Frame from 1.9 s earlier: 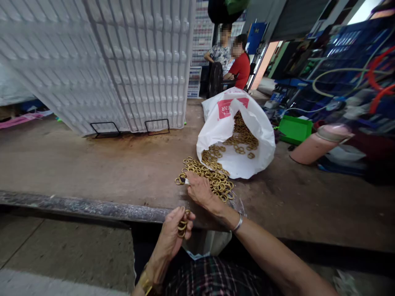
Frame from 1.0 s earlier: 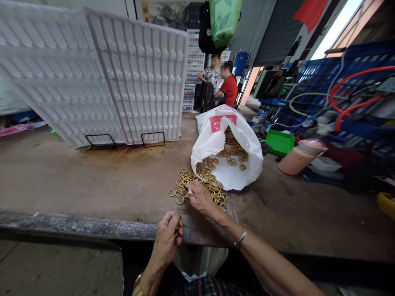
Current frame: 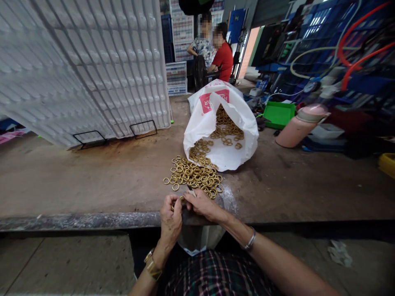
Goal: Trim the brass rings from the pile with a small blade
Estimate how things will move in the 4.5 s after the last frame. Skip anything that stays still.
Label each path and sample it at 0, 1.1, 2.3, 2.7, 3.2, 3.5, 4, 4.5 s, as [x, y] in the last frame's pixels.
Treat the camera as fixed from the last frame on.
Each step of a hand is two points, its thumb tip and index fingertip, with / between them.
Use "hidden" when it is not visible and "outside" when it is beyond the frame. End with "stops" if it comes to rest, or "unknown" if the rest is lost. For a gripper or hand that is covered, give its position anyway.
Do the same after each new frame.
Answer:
small blade with white-wrapped handle: [193, 193] [190, 194] [184, 192] [176, 188] [187, 190] [191, 190] stops
bunch of brass rings: [173, 206] hidden [176, 224] [168, 223] [164, 211] [171, 210] hidden hidden
left hand: [181, 198]/[181, 202] [180, 203]/[181, 208] [178, 207]/[178, 214] [172, 207]/[172, 204] [175, 202]/[175, 202] [181, 203]/[184, 201] [180, 201]/[182, 207] [178, 202]/[179, 208]
right hand: [185, 194]/[188, 205] [183, 198]/[182, 204] [190, 196]/[184, 191] [178, 190]/[177, 185] [183, 193]/[180, 192] [183, 195]/[182, 198] [181, 198]/[183, 203] [180, 196]/[184, 204]

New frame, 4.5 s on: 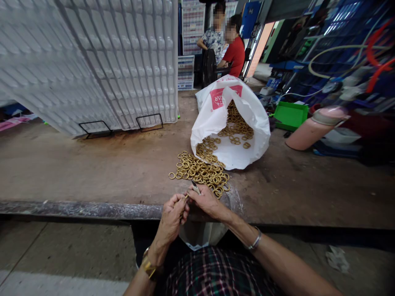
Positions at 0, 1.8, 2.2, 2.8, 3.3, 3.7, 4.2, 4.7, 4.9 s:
small blade with white-wrapped handle: [196, 188] hidden hidden [200, 194] [198, 192] [196, 194] [193, 200] [189, 204] [188, 203]
brass ring: hidden hidden hidden [189, 199] [187, 199] [187, 202] [185, 200] [184, 203] [183, 204]
right hand: [187, 192]/[191, 199] [204, 165]/[202, 163] [203, 165]/[202, 164] [193, 195]/[193, 201] [189, 195]/[192, 203] [189, 196]/[191, 200] [192, 202]/[188, 204] stops

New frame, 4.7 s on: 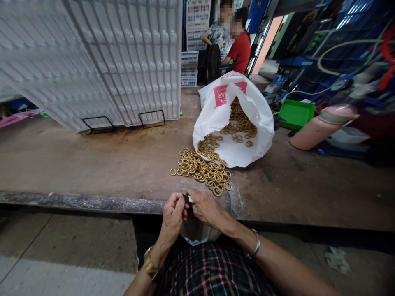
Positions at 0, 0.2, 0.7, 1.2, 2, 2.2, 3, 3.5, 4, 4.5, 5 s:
small blade with white-wrapped handle: [189, 200] [189, 199] [183, 181] [171, 169] [183, 192] [190, 189] [206, 188] [195, 199] [185, 185] [176, 179] [199, 179]
bunch of brass rings: hidden hidden hidden hidden hidden hidden hidden hidden [188, 215] [177, 208] [182, 200]
brass ring: [185, 199] [183, 199] [178, 203] [160, 212] hidden hidden hidden hidden hidden hidden hidden
brass ring: [173, 172] [173, 172] [173, 172] [174, 180] [175, 194] [180, 195] [197, 196] [191, 197] [191, 202] hidden hidden
left hand: [185, 196]/[186, 203] [184, 195]/[184, 204] [176, 199]/[179, 205] [158, 199]/[158, 208] [174, 195]/[176, 201] [180, 197]/[182, 199] [199, 195]/[199, 202] [194, 194]/[193, 200] [189, 203]/[191, 211] [178, 201]/[179, 197] [184, 189]/[182, 186]
right hand: [193, 201]/[188, 200] [193, 201]/[188, 199] [187, 183]/[182, 180] [172, 172]/[174, 171] [177, 192]/[176, 195] [183, 191]/[187, 202] [201, 191]/[202, 198] [200, 202]/[194, 200] [193, 187]/[187, 184] [183, 179]/[179, 177] [192, 181]/[193, 185]

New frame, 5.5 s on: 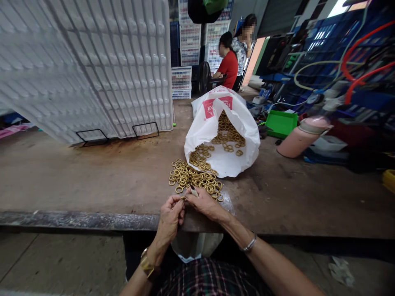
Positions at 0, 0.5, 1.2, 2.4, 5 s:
small blade with white-wrapped handle: [194, 192] [192, 192] [192, 193] [187, 197] hidden
left hand: [184, 199]/[183, 201] [181, 199]/[183, 201] [182, 201]/[184, 206] [179, 204]/[180, 210] unknown
right hand: [187, 197]/[188, 200] [184, 193]/[187, 200] [183, 195]/[185, 201] [193, 202]/[187, 200] unknown

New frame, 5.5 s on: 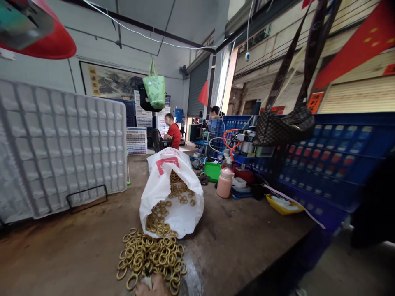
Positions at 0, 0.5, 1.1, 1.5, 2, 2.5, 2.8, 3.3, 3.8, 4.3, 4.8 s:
small blade with white-wrapped handle: hidden hidden [145, 284] [145, 286] outside [140, 287] [129, 286] [140, 291] [146, 287] [145, 290] [142, 294]

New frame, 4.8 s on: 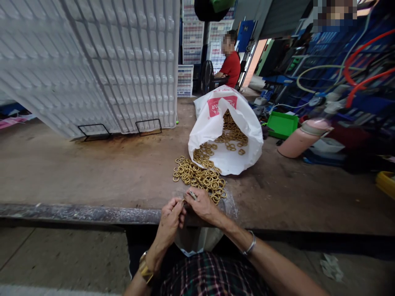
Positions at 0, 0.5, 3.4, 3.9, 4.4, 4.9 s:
small blade with white-wrapped handle: [192, 195] [191, 201] hidden hidden [198, 183] [200, 186]

